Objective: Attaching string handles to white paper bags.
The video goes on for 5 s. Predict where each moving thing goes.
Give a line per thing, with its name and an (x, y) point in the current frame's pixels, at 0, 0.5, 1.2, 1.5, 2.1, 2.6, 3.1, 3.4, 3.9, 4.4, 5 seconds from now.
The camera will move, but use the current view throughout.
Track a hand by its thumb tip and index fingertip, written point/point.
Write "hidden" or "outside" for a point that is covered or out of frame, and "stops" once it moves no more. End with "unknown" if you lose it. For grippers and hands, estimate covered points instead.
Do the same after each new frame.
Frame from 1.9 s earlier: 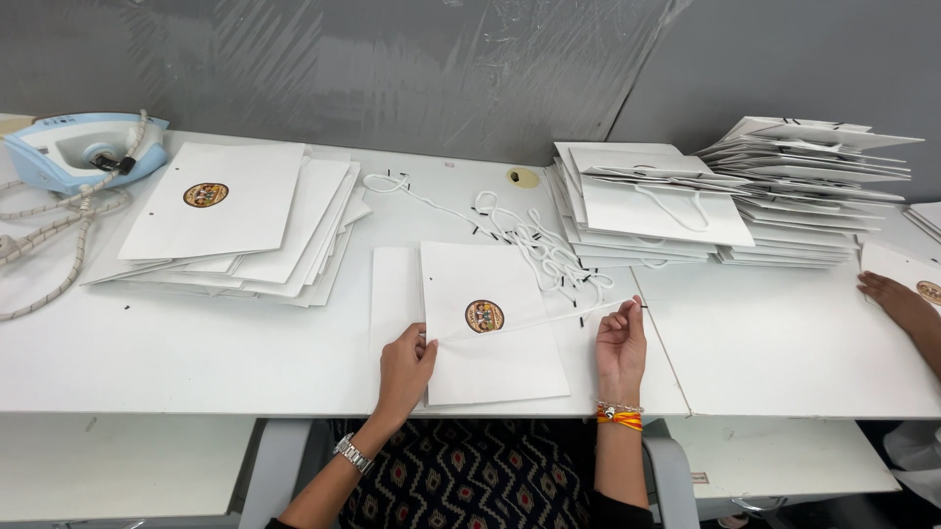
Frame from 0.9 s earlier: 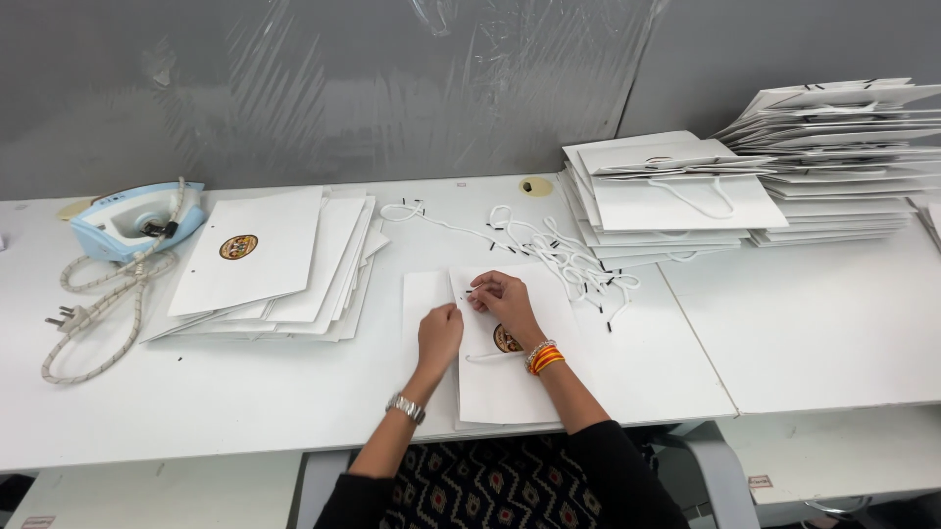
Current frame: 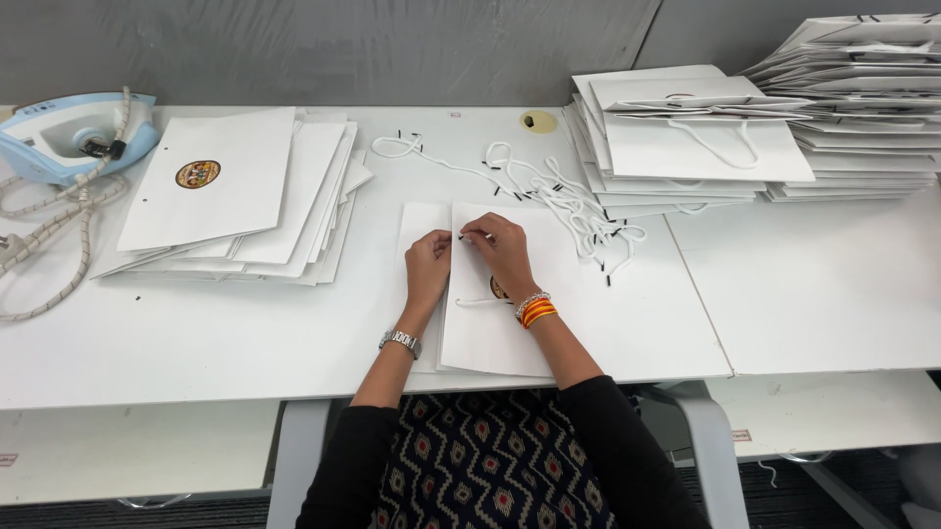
white paper bag with round logo: (497, 291) (492, 288) (495, 288) (499, 284) (505, 288) (506, 287) (507, 288) (507, 293) (484, 294) (540, 241) (502, 333)
white string handle with black tips: (497, 301) (492, 300) (490, 297) (491, 293) (505, 283) (505, 283) (505, 283) (505, 283) (497, 283) hidden hidden
white string handle with black tips: hidden hidden hidden hidden hidden (616, 251) (674, 234) (686, 278) (606, 320) (610, 355) (616, 354)
left hand: (453, 242)/(455, 235) (449, 240)/(452, 235) (452, 239)/(446, 248) (450, 233)/(451, 242) (438, 235)/(444, 238) (437, 237)/(442, 236) (438, 242)/(444, 243) (449, 239)/(448, 256) (460, 258)/(457, 236) (499, 267)/(500, 265) (451, 330)/(458, 325)
right hand: (469, 234)/(463, 231) (462, 236)/(458, 232) (471, 230)/(474, 230) (484, 222)/(484, 225) (581, 231)/(589, 227) (615, 281)/(624, 275) (727, 237)/(733, 218) (719, 231)/(724, 223) (636, 245)/(629, 239) (608, 281)/(597, 283) (638, 275)/(622, 274)

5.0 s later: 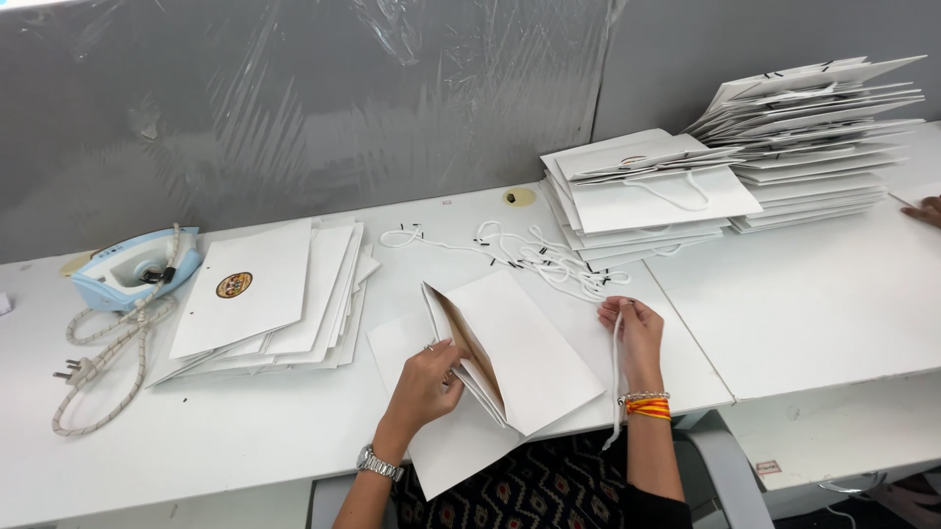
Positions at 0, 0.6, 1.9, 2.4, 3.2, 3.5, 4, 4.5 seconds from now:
white string handle with black tips: hidden (427, 396) (401, 383) (396, 376) (392, 376) (392, 378) (392, 375) (388, 368)
white string handle with black tips: (616, 375) (533, 331) stops
left hand: (450, 371)/(456, 365) (432, 325)/(437, 320) (430, 317)/(441, 326) (437, 322)/(445, 333) (441, 325)/(447, 338) (437, 324)/(445, 334) (439, 318)/(448, 336) (469, 338)/(463, 337)
right hand: (623, 296)/(608, 297) (442, 306)/(436, 297) (449, 319)/(442, 313) (448, 316)/(447, 310) (450, 320)/(439, 313) (452, 323)/(435, 316) (469, 302)/(461, 295) (492, 285)/(486, 285)

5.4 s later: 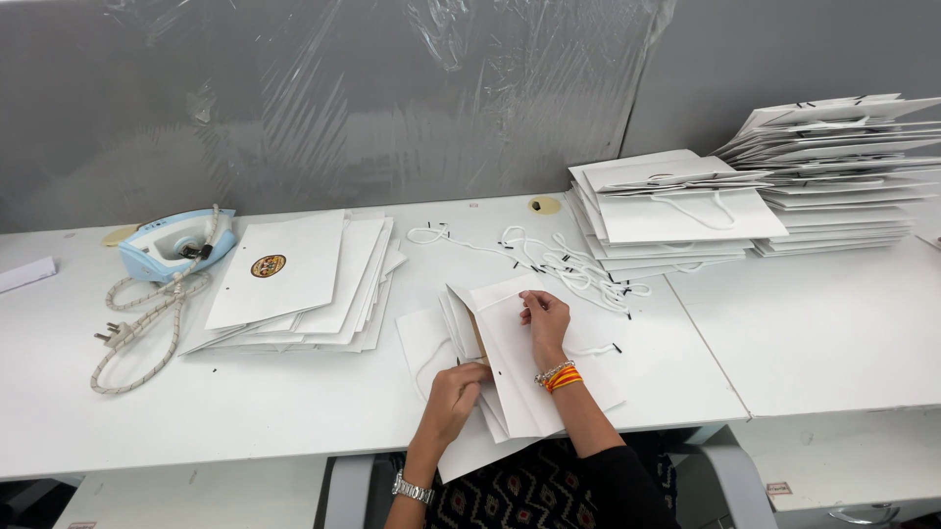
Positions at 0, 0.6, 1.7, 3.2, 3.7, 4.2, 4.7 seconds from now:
white string handle with black tips: (541, 320) (543, 324) (495, 308) (499, 339) stops
left hand: (476, 382)/(491, 372) (496, 392)/(495, 367) (496, 385)/(496, 368) (499, 382)/(488, 369) (489, 388)/(485, 368) (491, 386)/(486, 367) (490, 375)/(490, 363)
right hand: (526, 292)/(522, 295) (530, 319)/(532, 323) (619, 294)/(614, 287) (508, 365)/(508, 362) (500, 370)/(500, 360) (504, 373)/(497, 367) (507, 367)/(506, 360)

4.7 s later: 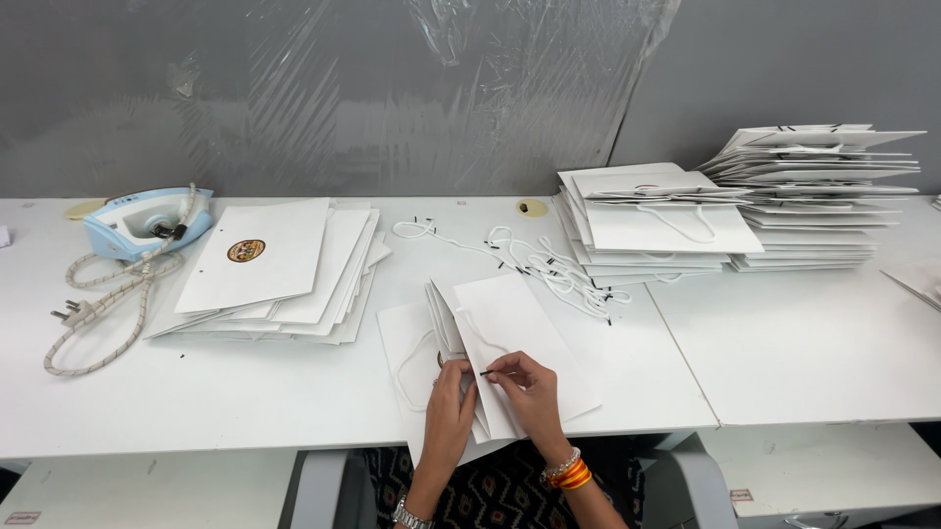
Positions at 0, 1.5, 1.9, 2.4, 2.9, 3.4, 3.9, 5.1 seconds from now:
white paper bag with round logo: (496, 360) (490, 363) (490, 362) (480, 360) (486, 324) (560, 187) (651, 172) (680, 186)
white string handle with black tips: (397, 373) (402, 376) (419, 361) (449, 340) (469, 321) hidden hidden hidden
white string handle with black tips: (487, 342) hidden hidden hidden hidden (574, 157) (688, 181) (671, 190)
left hand: (475, 382)/(476, 370) (480, 381)/(486, 387) (495, 384)/(490, 353) (499, 405)/(486, 365) (434, 386)/(422, 350) (393, 384)/(382, 352) (397, 387)/(389, 354) (418, 386)/(410, 356)
right hand: (492, 374)/(491, 367) (519, 356)/(514, 363) (537, 350)/(529, 353) (520, 363)/(520, 354) (524, 338)/(523, 330) (609, 213)/(594, 215) (631, 159)/(667, 165) (534, 296)/(528, 291)

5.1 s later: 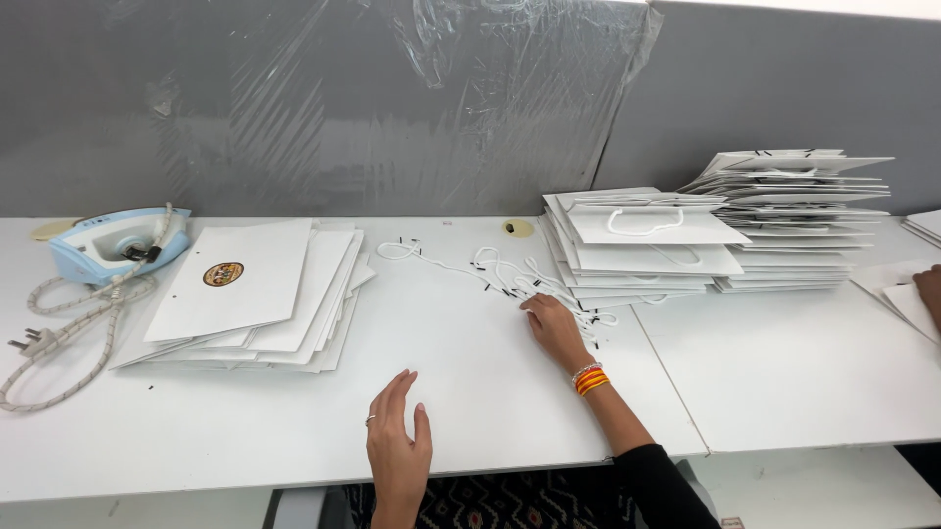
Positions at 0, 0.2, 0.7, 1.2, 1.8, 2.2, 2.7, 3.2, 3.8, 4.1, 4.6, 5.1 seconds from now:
white paper bag with round logo: (232, 279) (232, 279) (244, 271) (229, 263) (499, 371) (483, 392) (475, 395) (491, 380) (494, 383) (493, 382) (484, 385) (479, 385)
white string handle with black tips: hidden hidden (539, 267) (597, 218) (612, 264) (584, 299) (552, 304) (493, 301) (443, 334) (437, 336) (439, 340) (492, 325)
left hand: (418, 407)/(410, 377) (409, 384)/(399, 353) (312, 312)/(279, 289) (248, 288)/(260, 267) (392, 411)/(413, 411) (387, 367)/(411, 358) (451, 339)/(463, 311) (447, 331)/(439, 339) (430, 357)/(438, 353) (431, 357)/(438, 354) (429, 349)/(428, 355) (430, 342)/(430, 352)
right hand: (531, 314)/(524, 309) (521, 309)/(515, 290) (533, 274)/(534, 275) (616, 191)/(604, 202) (620, 209)/(619, 221) (552, 256)/(548, 265) (506, 313)/(501, 311) (460, 352)/(457, 349) (452, 358)/(450, 354) (444, 359)/(445, 357) (453, 351)/(457, 347) (526, 309)/(527, 318)

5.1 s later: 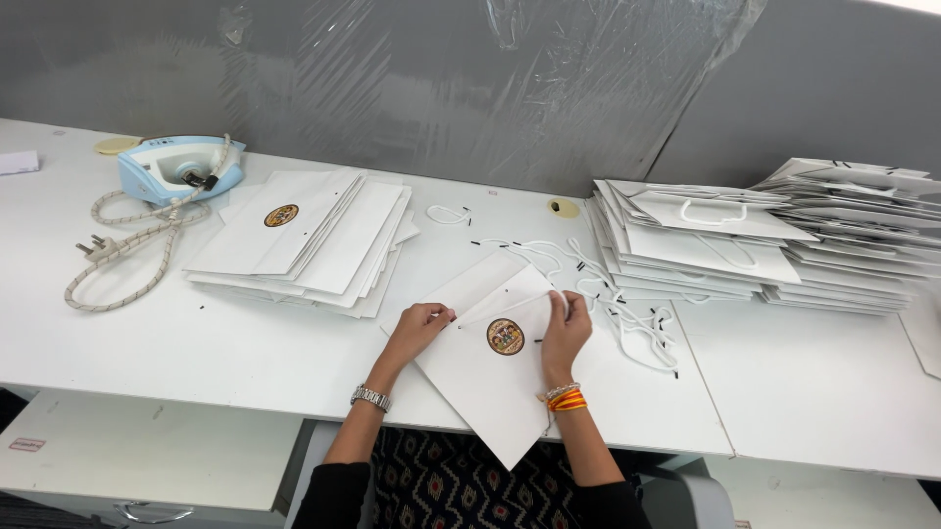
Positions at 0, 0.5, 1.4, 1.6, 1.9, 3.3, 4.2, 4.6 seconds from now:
white paper bag with round logo: (503, 357) (502, 357) (508, 374) (505, 375) (510, 372) stops
white string handle with black tips: (518, 303) (537, 323) (523, 345) (518, 345) (519, 350) (505, 376) stops
left hand: (454, 311)/(452, 321) (447, 312)/(450, 318) (471, 326)/(467, 342) (486, 302)/(476, 319) (490, 297)/(501, 298) (495, 304)/(504, 297) (498, 304)/(496, 307) (501, 305)/(502, 299)
right hand: (555, 291)/(554, 300) (611, 308)/(597, 307) (559, 307)/(562, 303) (553, 306)/(567, 300) (559, 300)/(559, 296) (509, 296)/(503, 291) (508, 306)/(510, 293) (509, 308)/(506, 303)

